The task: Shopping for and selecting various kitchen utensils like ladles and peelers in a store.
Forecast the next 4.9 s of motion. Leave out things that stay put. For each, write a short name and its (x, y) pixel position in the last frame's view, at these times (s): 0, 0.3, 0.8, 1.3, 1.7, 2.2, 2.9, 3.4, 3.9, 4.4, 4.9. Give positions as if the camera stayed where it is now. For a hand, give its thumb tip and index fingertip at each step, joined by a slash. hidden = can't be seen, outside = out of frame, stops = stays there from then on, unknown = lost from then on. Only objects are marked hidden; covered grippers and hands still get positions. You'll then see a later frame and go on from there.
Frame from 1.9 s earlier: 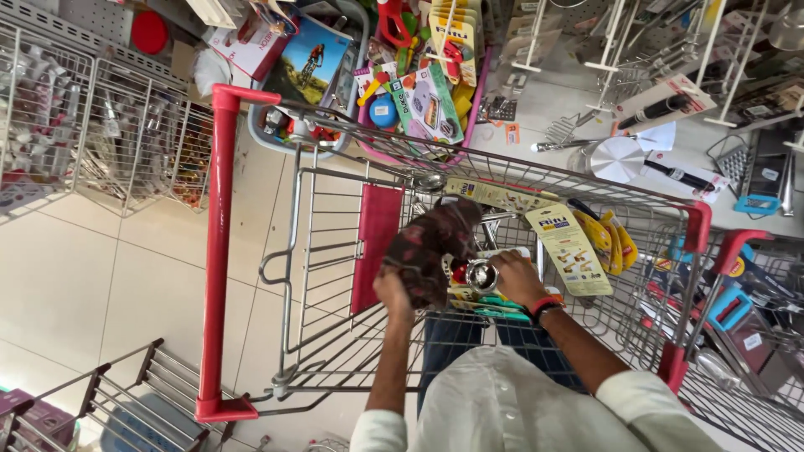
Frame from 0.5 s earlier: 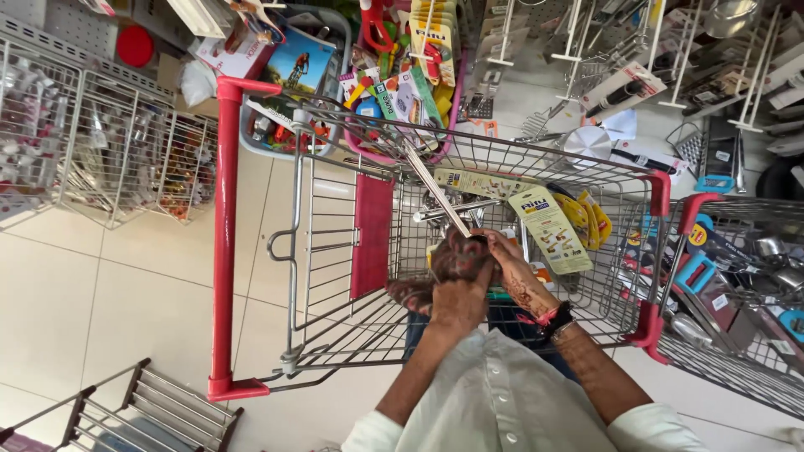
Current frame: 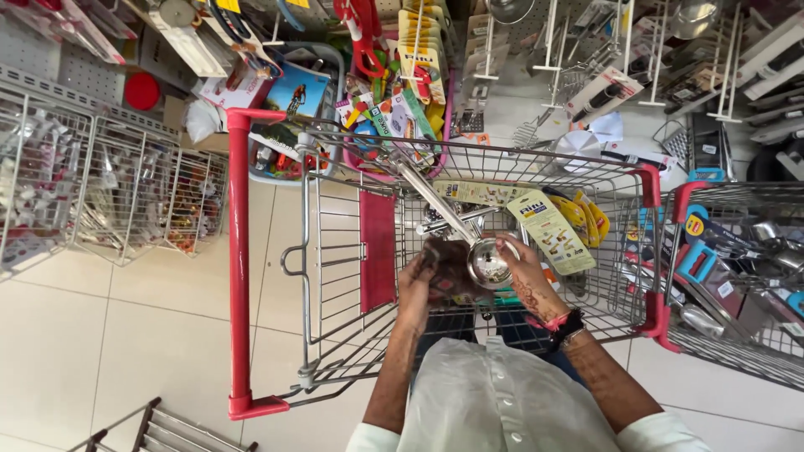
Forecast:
dark brown patterned cloth: (450, 270) (468, 230) (465, 207) (469, 236) (473, 241) (439, 213) (450, 205) (489, 234) (489, 231) (499, 241) (462, 196)
steel ladle: (490, 261) (493, 280) (493, 302) (495, 296) (493, 294) (485, 296) (503, 293) (506, 280) (504, 297) (507, 317) (516, 308)
left hand: (433, 269)/(435, 253) (458, 254)/(454, 240) (444, 210)/(422, 190) (484, 239)/(460, 221) (485, 249)/(459, 229) (414, 205)/(382, 195) (433, 198)/(405, 185) (491, 240)/(467, 215) (468, 224)/(444, 202) (494, 238)/(472, 212) (450, 196)/(425, 180)
right hand: (496, 242)/(481, 240) (493, 269)/(489, 260) (491, 287)/(487, 276) (501, 285)/(496, 272) (500, 285)/(496, 270) (484, 282)/(478, 274) (504, 279)/(502, 272) (507, 264)/(504, 255) (497, 292)/(500, 277) (496, 294)/(490, 277) (499, 286)/(501, 283)

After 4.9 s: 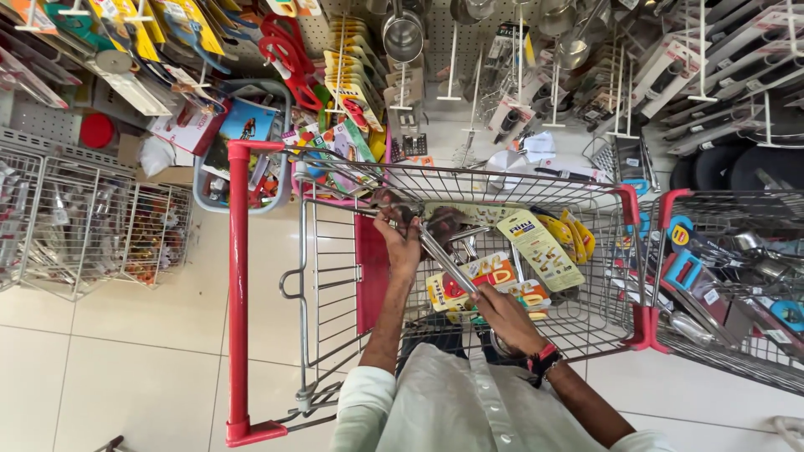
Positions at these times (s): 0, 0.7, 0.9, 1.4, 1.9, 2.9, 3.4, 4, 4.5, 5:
dark brown patterned cloth: (427, 221) (455, 253) (451, 252) (459, 256) stops
steel ladle: (492, 321) (490, 320) (476, 306) (520, 257) outside outside outside hidden hidden hidden
left hand: (416, 221)/(390, 208) (452, 259)/(440, 252) (460, 258)/(460, 245) (518, 195)/(521, 183) outside unknown
right hand: (474, 302)/(475, 299) (481, 267)/(481, 275) (481, 260)/(479, 266) (520, 199)/(517, 186) outside unknown

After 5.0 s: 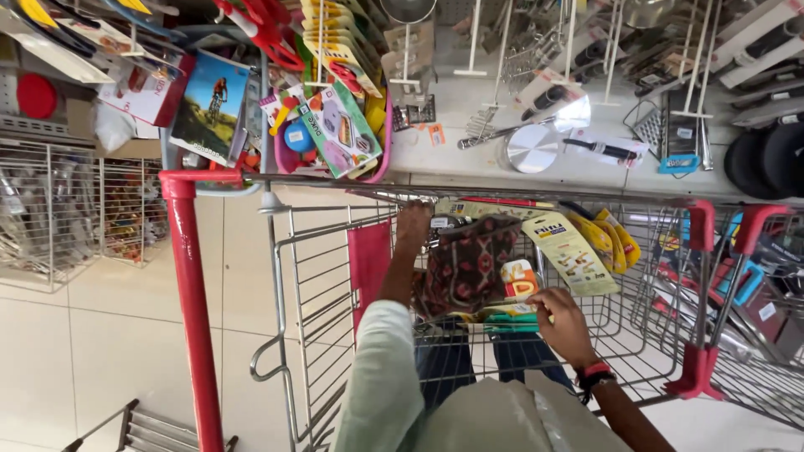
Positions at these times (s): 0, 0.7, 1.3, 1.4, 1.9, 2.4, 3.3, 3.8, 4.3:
dark brown patterned cloth: (467, 266) (467, 266) (467, 266) (467, 266) (467, 266) (457, 252) (489, 280) (471, 274) (509, 273)
steel ladle: (429, 202) (435, 206) (476, 228) (495, 240) (531, 279) (545, 283) (510, 302) (505, 294) (500, 307)
left hand: (439, 218)/(442, 199) (435, 232)/(443, 215) (465, 256)/(466, 241) (457, 242)/(450, 233) (507, 262)/(505, 264) (455, 270)/(445, 271) (506, 310)/(498, 288) (473, 288)/(465, 277) (469, 281)/(483, 281)
right hand: (539, 306)/(530, 300) (468, 217)/(462, 222) (483, 236)/(484, 247) (503, 251)/(494, 248) (543, 281)/(546, 288) (560, 287)/(569, 277) (517, 312)/(516, 283) (525, 307)/(524, 277) (511, 306)/(509, 295)

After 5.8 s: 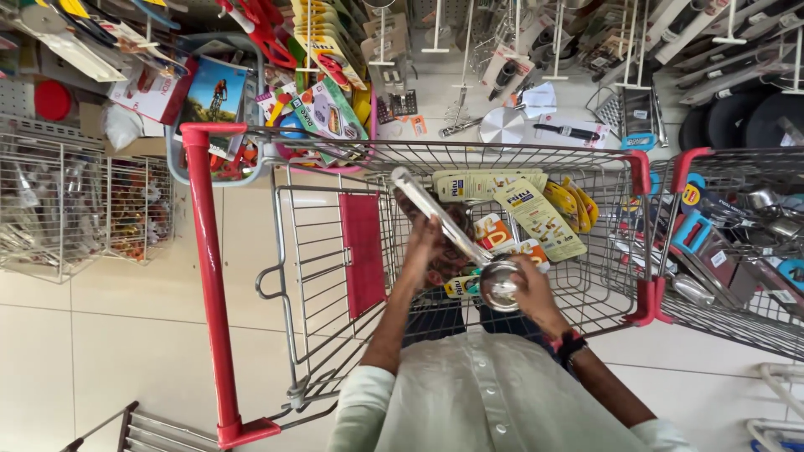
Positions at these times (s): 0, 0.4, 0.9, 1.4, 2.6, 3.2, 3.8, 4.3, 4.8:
dark brown patterned cloth: (437, 249) (425, 225) (425, 212) (450, 207) stops
steel ladle: (501, 285) (491, 312) (503, 300) (558, 128) hidden hidden hidden hidden hidden
left hand: (435, 221)/(433, 216) (461, 238)/(466, 237) (474, 223)/(480, 220) outside unknown
right hand: (514, 281)/(507, 263) (483, 264)/(483, 250) (487, 246)/(483, 224) (553, 40)/(558, 2) unknown

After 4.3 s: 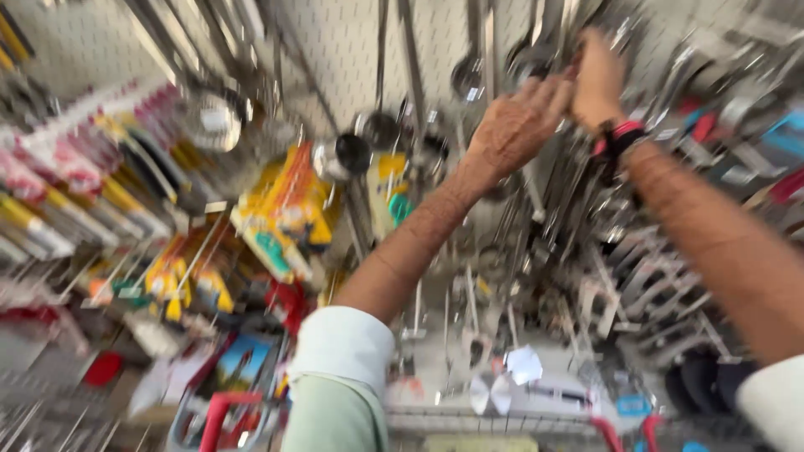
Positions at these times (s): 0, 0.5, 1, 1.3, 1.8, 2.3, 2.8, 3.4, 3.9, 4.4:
left hand: (536, 119)/(561, 77) (426, 432)/(447, 416) outside outside outside outside outside outside outside outside
right hand: (569, 75)/(578, 42) (517, 342)/(517, 323) outside outside outside outside outside outside outside outside

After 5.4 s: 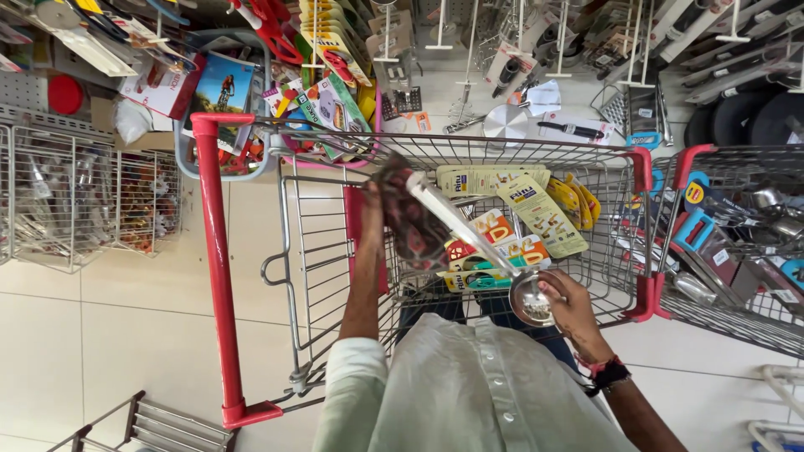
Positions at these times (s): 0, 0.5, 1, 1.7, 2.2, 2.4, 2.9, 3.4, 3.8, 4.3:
dark brown patterned cloth: (410, 220) (427, 207) stops
steel ladle with price sticker: (535, 298) (486, 275) (507, 242) outside hidden hidden outside outside hidden hidden
left hand: (376, 186)/(397, 188) (475, 252)/(472, 240) (501, 199)/(510, 196) outside unknown
right hand: (536, 284)/(534, 272) (494, 257)/(498, 234) (518, 171)/(516, 158) outside unknown

